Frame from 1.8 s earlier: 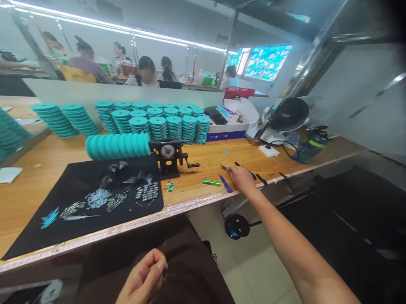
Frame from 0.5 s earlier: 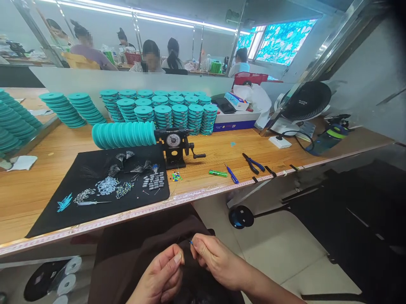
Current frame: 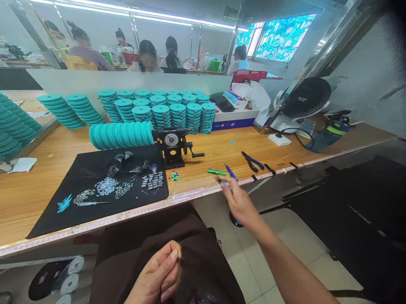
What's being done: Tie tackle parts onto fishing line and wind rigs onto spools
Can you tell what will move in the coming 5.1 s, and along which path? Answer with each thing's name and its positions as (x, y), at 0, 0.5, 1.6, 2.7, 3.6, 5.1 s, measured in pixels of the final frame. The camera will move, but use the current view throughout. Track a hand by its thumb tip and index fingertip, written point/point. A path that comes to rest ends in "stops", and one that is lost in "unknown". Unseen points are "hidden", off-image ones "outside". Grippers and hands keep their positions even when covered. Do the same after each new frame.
light-blue handled cutters: (223, 183) hidden (229, 170) stops
thin fishing line: (178, 240) hidden hidden (156, 252) (162, 242) (163, 253)
left hand: (179, 250)/(180, 261) (172, 251)/(170, 257) (61, 204)/(59, 204) (161, 255)/(153, 259) (154, 241)/(154, 245) (159, 248)/(156, 244)
right hand: (223, 186)/(221, 182) (224, 174)/(220, 171) (161, 243)/(167, 249) (162, 252)/(159, 258) (167, 238)/(171, 247) (170, 261)/(171, 268)

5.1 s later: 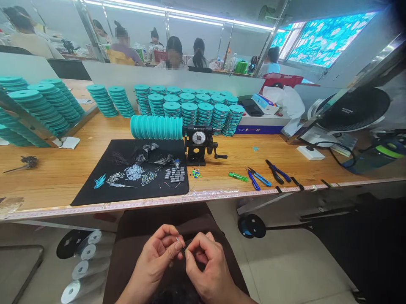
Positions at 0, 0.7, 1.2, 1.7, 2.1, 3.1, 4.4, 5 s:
thin fishing line: (185, 247) (185, 247) (186, 247) (186, 247) (186, 247) (184, 245) (173, 233) (185, 245)
thin metal needle: (177, 186) (177, 186) (177, 186) (177, 186) (177, 186) (177, 186) hidden (185, 245)
left hand: (182, 240)/(178, 236) (183, 242)/(178, 238) (184, 242)/(179, 239) (184, 242)/(179, 238) (184, 242)/(179, 238) (182, 240)/(179, 233) (174, 235)/(173, 236) (181, 245)/(179, 239)
right hand: (190, 255)/(192, 263) (190, 255)/(192, 263) (192, 255)/(193, 262) (192, 254)/(192, 261) (191, 255)/(191, 262) (191, 251)/(191, 261) (181, 182)/(179, 186) (189, 249)/(188, 253)

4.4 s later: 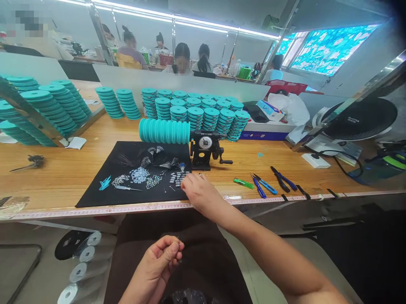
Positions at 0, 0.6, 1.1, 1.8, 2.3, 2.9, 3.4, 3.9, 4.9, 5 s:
thin fishing line: (180, 240) (192, 253) (192, 255) (193, 257) (193, 258) (193, 257) (190, 249) (187, 241) (181, 233) (181, 233)
thin metal needle: hidden (194, 255) (193, 257) (194, 259) (194, 259) (194, 259) (194, 258) (192, 259) (186, 256) (185, 256)
left hand: (181, 243)/(179, 244) (188, 254)/(185, 246) (188, 253)/(184, 245) (189, 254)/(186, 245) (189, 255)/(187, 246) (193, 257)/(189, 249) (189, 254)/(187, 247) (191, 257)/(187, 249) (185, 251)/(183, 241) (183, 249)/(181, 239)
right hand: (187, 187)/(185, 191) (197, 259)/(196, 263) (201, 258)/(199, 264) (205, 259)/(201, 269) (205, 260)/(201, 271) (205, 262)/(200, 275) (202, 261)/(198, 267) (196, 266)/(193, 268) (188, 262)/(189, 268) (187, 260)/(188, 267)

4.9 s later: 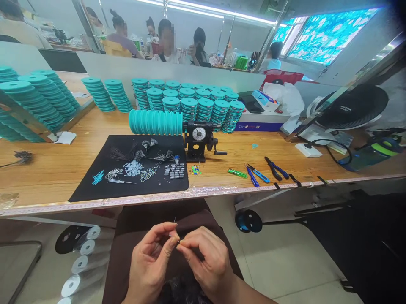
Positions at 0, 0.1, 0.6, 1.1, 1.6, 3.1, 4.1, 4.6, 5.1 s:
thin fishing line: (175, 221) (175, 221) (172, 235) (176, 235) (173, 225) (179, 239) (181, 240) stops
thin metal needle: (178, 241) (178, 241) (170, 236) (176, 235) hidden (176, 181) stops
left hand: (179, 238)/(177, 229) (177, 236)/(175, 227) (172, 233)/(171, 218) (176, 236)/(178, 237) (167, 228)/(169, 227) (174, 236)/(174, 230) (177, 237)/(175, 228) (178, 238)/(177, 239) (178, 240)/(179, 245)
right hand: (182, 247)/(183, 252) (181, 245)/(182, 251) (176, 241)/(176, 245) (181, 240)/(180, 244) (181, 183)/(180, 183) (187, 247)/(185, 255) (190, 247)/(188, 257) (187, 243)/(186, 253) (185, 242)/(189, 253)

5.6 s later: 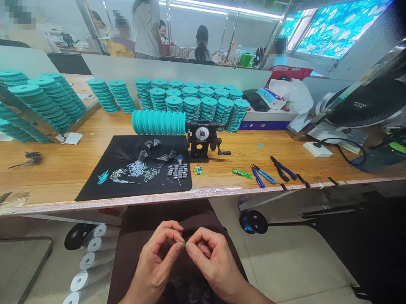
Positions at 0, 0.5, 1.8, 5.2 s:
thin fishing line: (185, 243) (186, 242) (188, 242) (173, 231)
left hand: (181, 241)/(182, 248) (181, 241)/(182, 247) (184, 246)/(186, 245) (165, 220)/(161, 216)
right hand: (187, 246)/(190, 256) (188, 242)/(191, 250) (190, 238)/(196, 251) unknown

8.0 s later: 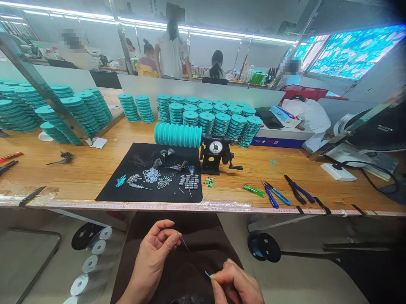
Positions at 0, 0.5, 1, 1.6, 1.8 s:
thin fishing line: (189, 251) (190, 250) (192, 251) (199, 257) (200, 258)
left hand: (179, 232)/(174, 225) (180, 231)/(172, 226) (183, 237)/(174, 233) (201, 259)/(196, 251) (201, 259)/(200, 255)

